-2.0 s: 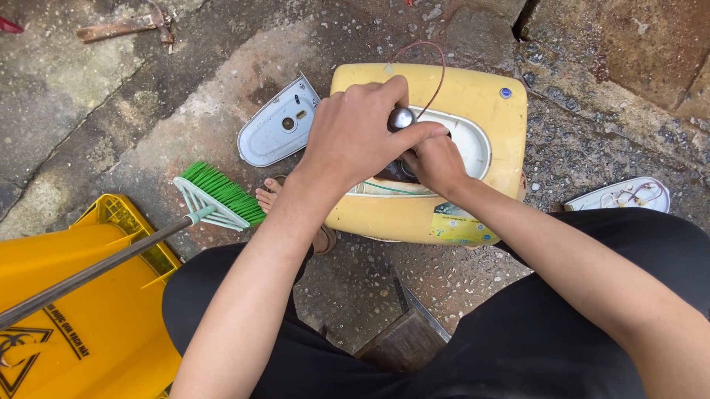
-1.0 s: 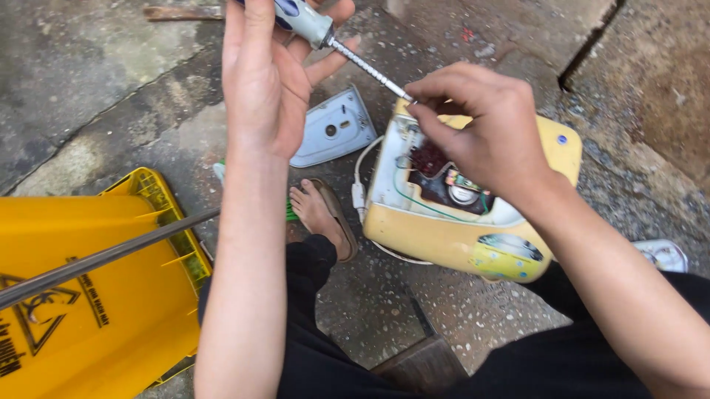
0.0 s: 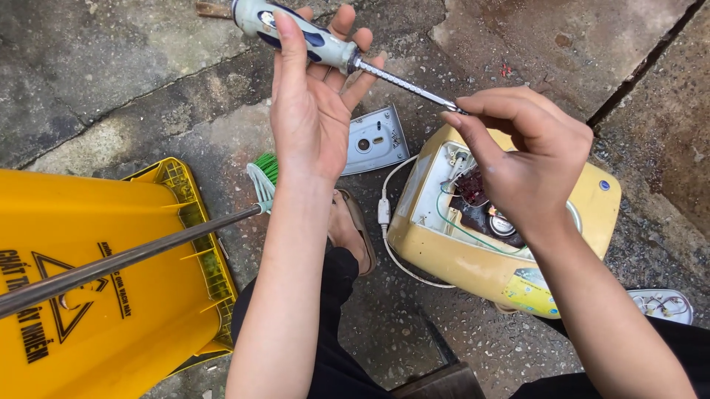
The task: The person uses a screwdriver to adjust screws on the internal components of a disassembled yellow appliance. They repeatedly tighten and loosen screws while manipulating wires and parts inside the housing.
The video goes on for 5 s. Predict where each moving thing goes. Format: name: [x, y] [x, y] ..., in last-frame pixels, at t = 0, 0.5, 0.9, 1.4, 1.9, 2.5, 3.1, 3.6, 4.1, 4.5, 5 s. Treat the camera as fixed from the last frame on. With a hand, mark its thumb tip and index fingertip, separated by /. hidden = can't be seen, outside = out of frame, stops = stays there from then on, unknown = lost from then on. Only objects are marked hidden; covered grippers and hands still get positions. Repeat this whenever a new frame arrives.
screwdriver with gray and blue handle: [338, 54] [299, 60] [286, 61] [271, 73] [282, 76] [284, 76] [320, 52] [524, 140] [544, 166] [558, 182] [561, 185]
left hand: [276, 36]/[304, 14] [235, 53]/[270, 35] [230, 51]/[264, 44] [217, 58]/[250, 51] [229, 60]/[261, 55] [230, 61]/[261, 55] [261, 22]/[295, 12] [553, 124]/[516, 97] [563, 191]/[553, 168] [557, 198]/[548, 180] [554, 206]/[553, 186]
right hand: [449, 114]/[462, 102] [396, 133]/[392, 122] [343, 172]/[342, 170] [354, 180]/[356, 177] [352, 180]/[352, 173] [356, 179]/[356, 175] [299, 200]/[303, 202] [530, 214]/[523, 193] [629, 194]/[618, 164] [590, 200]/[600, 170] [571, 200]/[591, 176]

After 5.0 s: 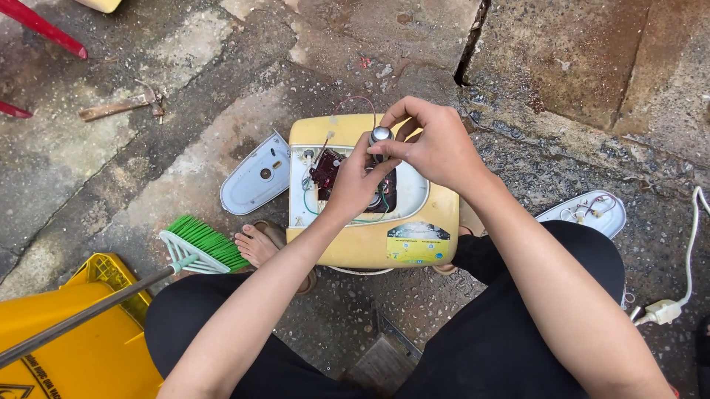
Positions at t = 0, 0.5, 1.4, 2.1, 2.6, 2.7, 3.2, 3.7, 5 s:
screwdriver with gray and blue handle: [379, 142] [380, 146] [381, 147] [375, 153] [383, 137] [382, 145] [400, 152] [395, 140] [400, 146]
left hand: [394, 161]/[387, 145] [391, 165]/[389, 153] [389, 166]/[388, 155] [385, 172]/[383, 162] [399, 163]/[388, 149] [399, 167]/[385, 153] [398, 171]/[407, 133] [404, 156]/[395, 138] [327, 195]/[343, 149]
right hand: [380, 152]/[385, 126] [374, 159]/[385, 136] [374, 160]/[387, 138] [369, 168]/[382, 143] [378, 150]/[385, 127] [378, 159]/[382, 131] [393, 164]/[390, 141] [385, 148]/[389, 124] [387, 151]/[389, 132]

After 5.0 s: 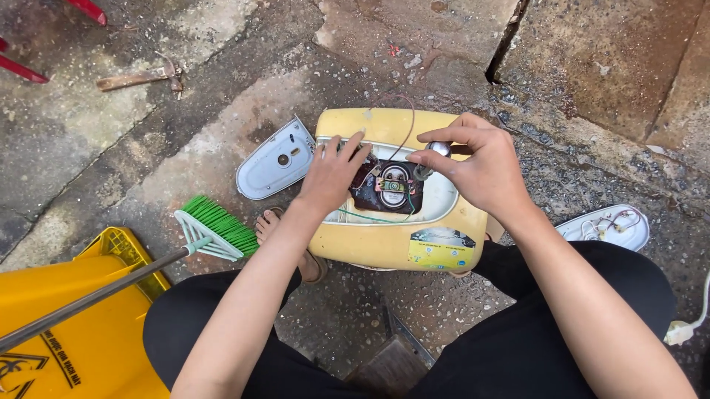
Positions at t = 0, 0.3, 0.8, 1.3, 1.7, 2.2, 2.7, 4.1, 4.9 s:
left hand: [346, 194]/[367, 148] [352, 190]/[369, 147] [357, 192]/[351, 152] [363, 196]/[355, 155] [351, 199]/[351, 156] [342, 184]/[329, 136] [352, 154]/[348, 134] [351, 177]/[361, 172] [349, 183]/[349, 170]
right hand: [420, 159]/[424, 139] [418, 157]/[423, 138] [419, 156]/[424, 138] [416, 155]/[421, 137] [421, 154]/[426, 137] [426, 150]/[452, 132] [430, 157]/[450, 139] [428, 150]/[446, 131] [427, 147]/[445, 128]

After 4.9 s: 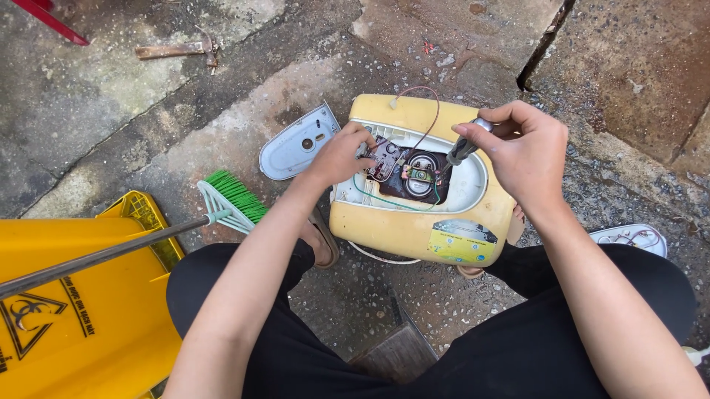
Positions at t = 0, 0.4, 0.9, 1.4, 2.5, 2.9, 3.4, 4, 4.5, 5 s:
screwdriver with gray and blue handle: [466, 144] [465, 143] [468, 142] [472, 144] [463, 167] [489, 153] [461, 163] [464, 147] [452, 156] [455, 145]
left hand: [372, 164]/[373, 151] [363, 128]/[360, 130] [363, 143]/[361, 142] [464, 168]/[456, 117] [465, 183]/[468, 156] [473, 173]/[472, 151] [455, 179]/[469, 153] [462, 168]/[460, 148] [449, 180]/[458, 147] [465, 169]/[440, 149]
right hand: [462, 130]/[482, 112] [460, 128]/[481, 113] [461, 128]/[483, 113] [464, 139]/[486, 124] [457, 185]/[457, 151] [478, 153]/[506, 129] [478, 175]/[464, 137] [461, 148]/[480, 126] [455, 166]/[447, 142] [451, 159]/[459, 131]

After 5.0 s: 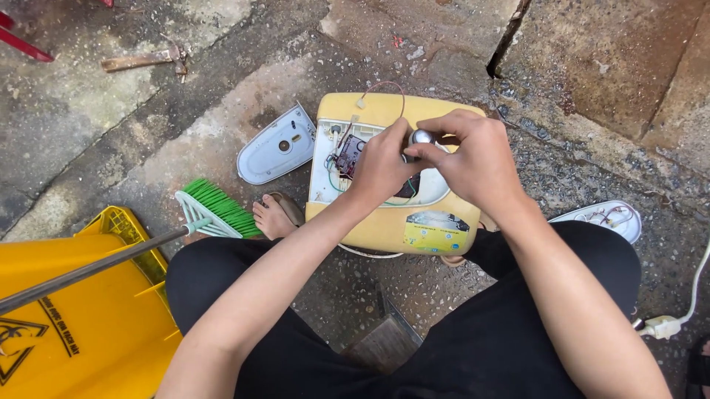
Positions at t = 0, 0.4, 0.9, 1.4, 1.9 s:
screwdriver with gray and blue handle: [419, 141] [423, 148] [421, 149] [413, 161] [411, 174]
left hand: [433, 164]/[408, 146] [426, 170]/[416, 158] [415, 174]/[416, 156] [409, 188]/[412, 162] [418, 196]/[406, 169]
right hand: [415, 155]/[419, 127] [423, 158]/[416, 131] [427, 154]/[414, 129] [405, 171]/[413, 141] [424, 186]/[405, 156]

